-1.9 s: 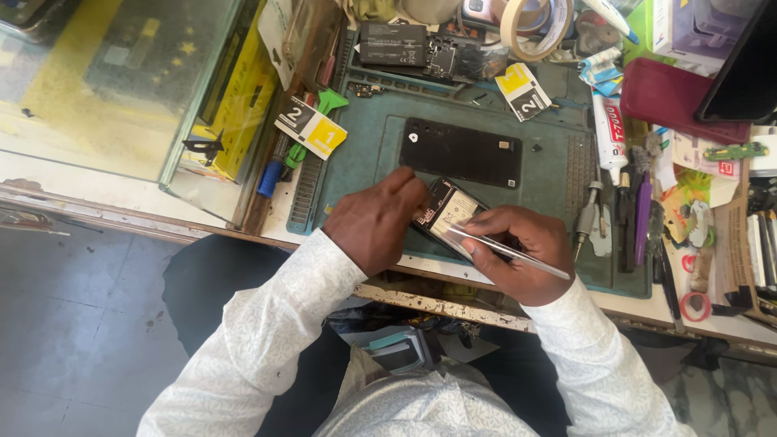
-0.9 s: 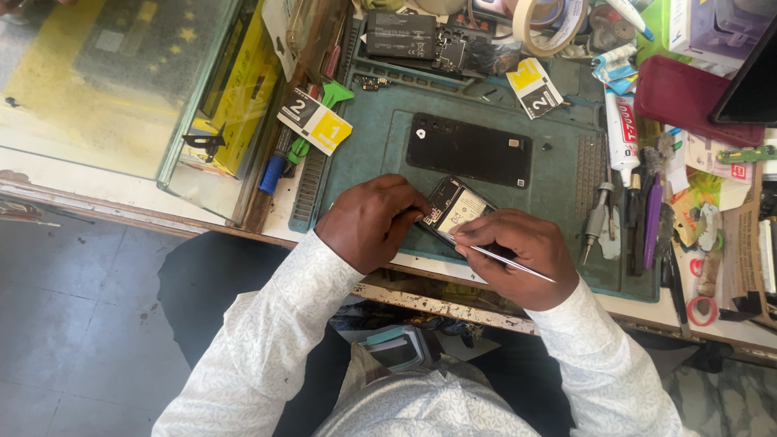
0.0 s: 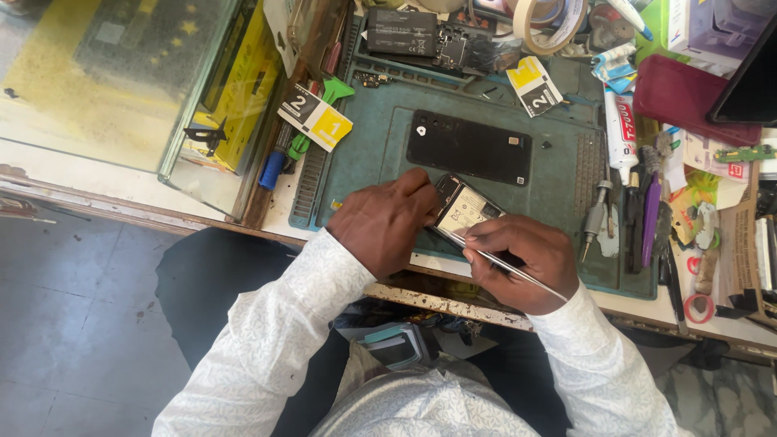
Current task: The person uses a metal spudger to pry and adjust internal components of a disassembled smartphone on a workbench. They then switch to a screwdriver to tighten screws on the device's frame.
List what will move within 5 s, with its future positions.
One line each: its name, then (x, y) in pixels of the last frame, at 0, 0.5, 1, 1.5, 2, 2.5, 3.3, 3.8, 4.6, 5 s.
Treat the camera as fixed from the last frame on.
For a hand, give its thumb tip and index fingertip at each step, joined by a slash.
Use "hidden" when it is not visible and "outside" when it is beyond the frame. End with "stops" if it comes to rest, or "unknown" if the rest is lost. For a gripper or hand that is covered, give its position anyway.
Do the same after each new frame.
opened smartphone with exposed battery: (471, 218) (481, 225) (481, 225) (485, 231) (482, 215) (479, 206) (483, 219) stops
metal tweezers: (510, 267) (506, 262) (557, 251) (530, 221) (508, 203) (505, 205) (509, 204) (502, 212) stops
left hand: (421, 218)/(422, 212) (381, 232)/(380, 237) (159, 291)/(138, 289) (447, 250)/(423, 188) (455, 248)/(430, 186) stops
right hand: (469, 254)/(474, 247) (466, 255)/(470, 239) (523, 236)/(535, 225) (497, 212)/(503, 193) (481, 194)/(484, 187) (477, 193)/(484, 186) (475, 193)/(484, 189) stops

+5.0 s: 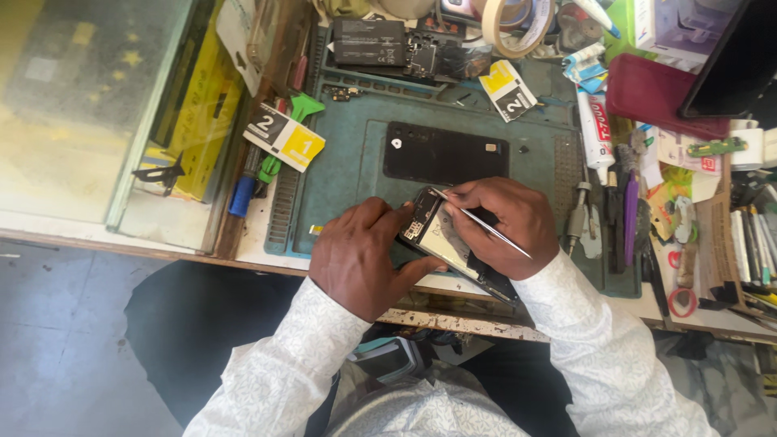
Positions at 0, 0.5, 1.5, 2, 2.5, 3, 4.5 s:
opened smartphone with exposed battery: (459, 244) (464, 246) (463, 245) (464, 250) (465, 254) (463, 251) (469, 258)
metal tweezers: (483, 223) (510, 228) (515, 235) (503, 240) (520, 238) (511, 239) (512, 243)
left hand: (439, 267)/(407, 207) (440, 269)/(407, 211) (440, 268)/(407, 211) (439, 271)/(408, 213) (439, 275)/(405, 216) (439, 272)/(406, 215) (448, 232)/(436, 204)
right hand: (449, 210)/(461, 204) (471, 220)/(480, 212) (483, 228)/(488, 219) (473, 228)/(472, 216) (482, 228)/(490, 222) (474, 229)/(481, 221) (475, 230)/(486, 222)

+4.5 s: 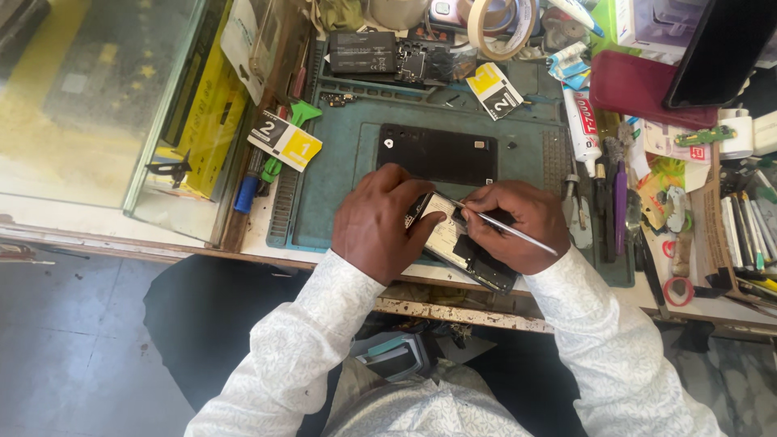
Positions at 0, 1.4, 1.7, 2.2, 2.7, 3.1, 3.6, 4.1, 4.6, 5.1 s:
metal tweezers: (503, 227) (512, 229) (507, 226) (498, 207) (485, 203) (485, 201) (478, 209) (485, 207) (480, 214) (473, 216)
left hand: (439, 217)/(427, 191) (443, 181)/(446, 178) (394, 149)/(404, 147) (308, 349)/(298, 345) (229, 320)/(219, 307) (405, 253)/(396, 215) (410, 241)/(396, 225) stops
right hand: (466, 217)/(476, 208) (472, 216)/(485, 207) (469, 217)/(480, 205) (460, 204)/(467, 191) (446, 200)/(456, 191) (446, 195)/(459, 190) (439, 200)/(447, 190) (446, 198)/(456, 191) (434, 206)/(445, 198) (430, 207)/(440, 200)

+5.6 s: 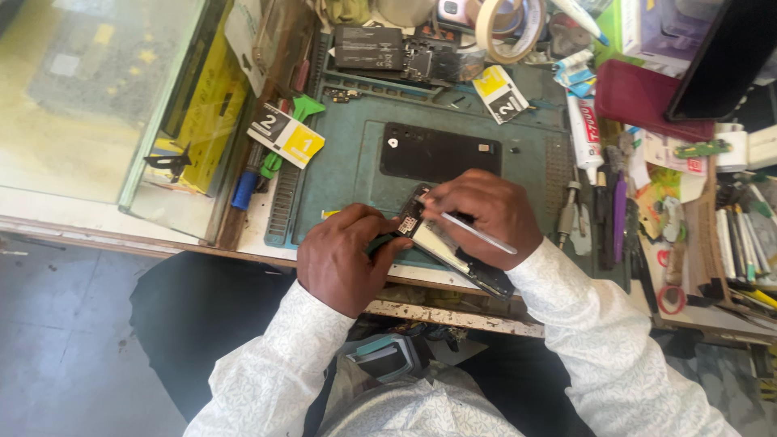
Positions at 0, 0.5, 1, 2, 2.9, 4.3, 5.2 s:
metal tweezers: (470, 227) (469, 226) (477, 204) (477, 204) (473, 213) (543, 298) (484, 227)
left hand: (406, 243)/(393, 227) (408, 243)/(393, 227) (406, 241)/(393, 224) (407, 243)/(392, 225) (406, 242)/(391, 227) (464, 270)/(460, 258) (274, 307)/(267, 284)
right hand: (425, 219)/(438, 212) (429, 213)/(437, 204) (434, 204)/(445, 192) (434, 200)/(447, 196) (436, 195)/(454, 196) (480, 286)/(502, 278) (453, 218)/(445, 205)

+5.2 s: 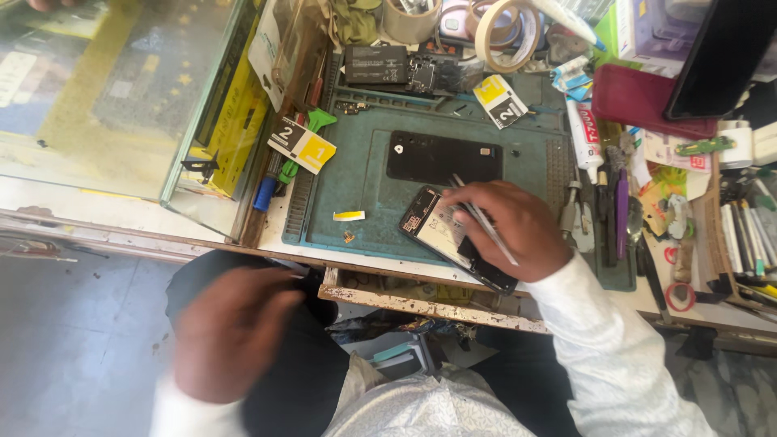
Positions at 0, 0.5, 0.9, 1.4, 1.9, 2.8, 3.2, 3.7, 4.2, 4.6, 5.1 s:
opened smartphone with exposed battery: (459, 239) (459, 239) (466, 237) (460, 221) (452, 218) (448, 219) stops
metal tweezers: (486, 221) (485, 222) (569, 249) (603, 220) (587, 191) (610, 171) (550, 160) (546, 172) stops
left hand: (292, 295)/(286, 274) (411, 283)/(409, 246) (440, 264)/(450, 198) (447, 265)/(444, 178) (432, 261)/(399, 177) (433, 251)/(404, 177) (423, 234)/(397, 164) (351, 211)/(382, 175) (355, 216)/(354, 190) (347, 212)/(349, 198) (367, 221)/(359, 201)
right hand: (457, 215)/(449, 202) (466, 218)/(453, 202) (541, 245)/(537, 223) (543, 234)/(543, 215) (535, 225)/(537, 212) (566, 191)/(573, 217) (526, 188)/(558, 214) (546, 218)/(555, 220) (529, 247)/(539, 246) (523, 247)/(533, 251) (597, 228)/(602, 226)

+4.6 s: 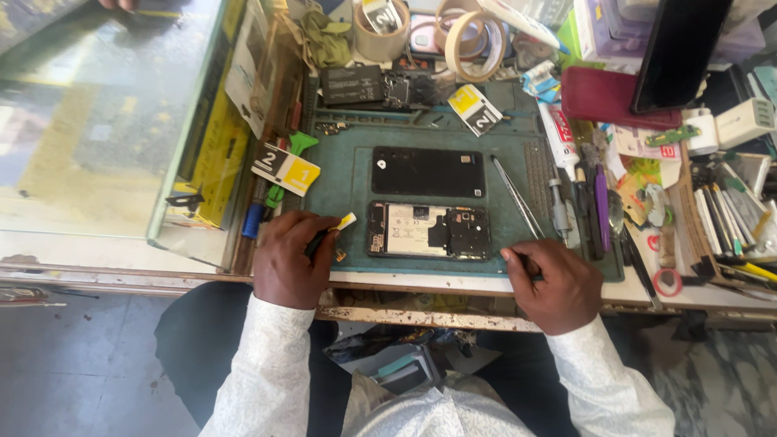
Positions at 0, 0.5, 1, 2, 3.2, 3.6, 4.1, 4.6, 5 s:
small gray screwdriver: (559, 210) (559, 210) (557, 197) (529, 221) (518, 230) stops
left hand: (331, 235)/(332, 221) (352, 241)/(342, 222) (400, 260)/(377, 191) (397, 256)/(386, 194) (395, 258)/(383, 196) (396, 258)/(384, 196) (395, 258)/(383, 196) (405, 271)/(378, 184) (408, 274)/(375, 180)
right hand: (507, 252)/(517, 254) (576, 226)/(581, 223) (547, 214)/(561, 187) (510, 252)/(546, 201) (535, 242)/(522, 207) (529, 244)/(521, 206) (530, 243)/(518, 204) (530, 237)/(520, 203) (527, 243)/(518, 206)

